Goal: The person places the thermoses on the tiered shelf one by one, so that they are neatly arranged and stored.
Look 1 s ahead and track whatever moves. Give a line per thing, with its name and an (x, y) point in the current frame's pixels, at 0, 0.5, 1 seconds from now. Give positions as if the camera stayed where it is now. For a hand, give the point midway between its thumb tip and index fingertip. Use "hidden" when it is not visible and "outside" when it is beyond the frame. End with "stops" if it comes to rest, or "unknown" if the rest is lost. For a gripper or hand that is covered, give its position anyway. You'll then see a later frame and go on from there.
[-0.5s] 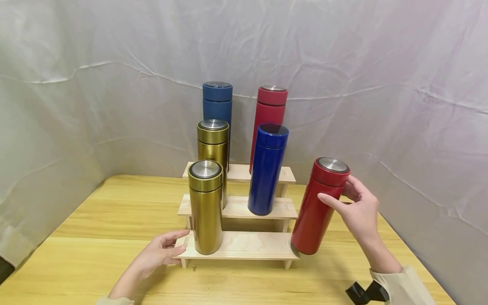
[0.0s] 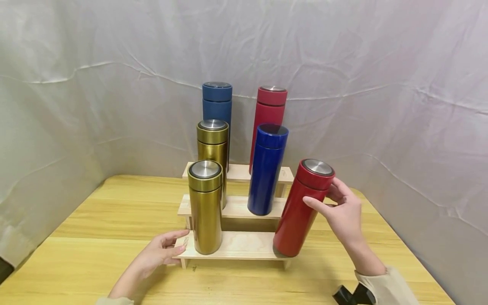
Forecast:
glossy red thermos with steel top: (303, 208) (285, 208) (270, 210)
right hand: (314, 187) (295, 188) (278, 192)

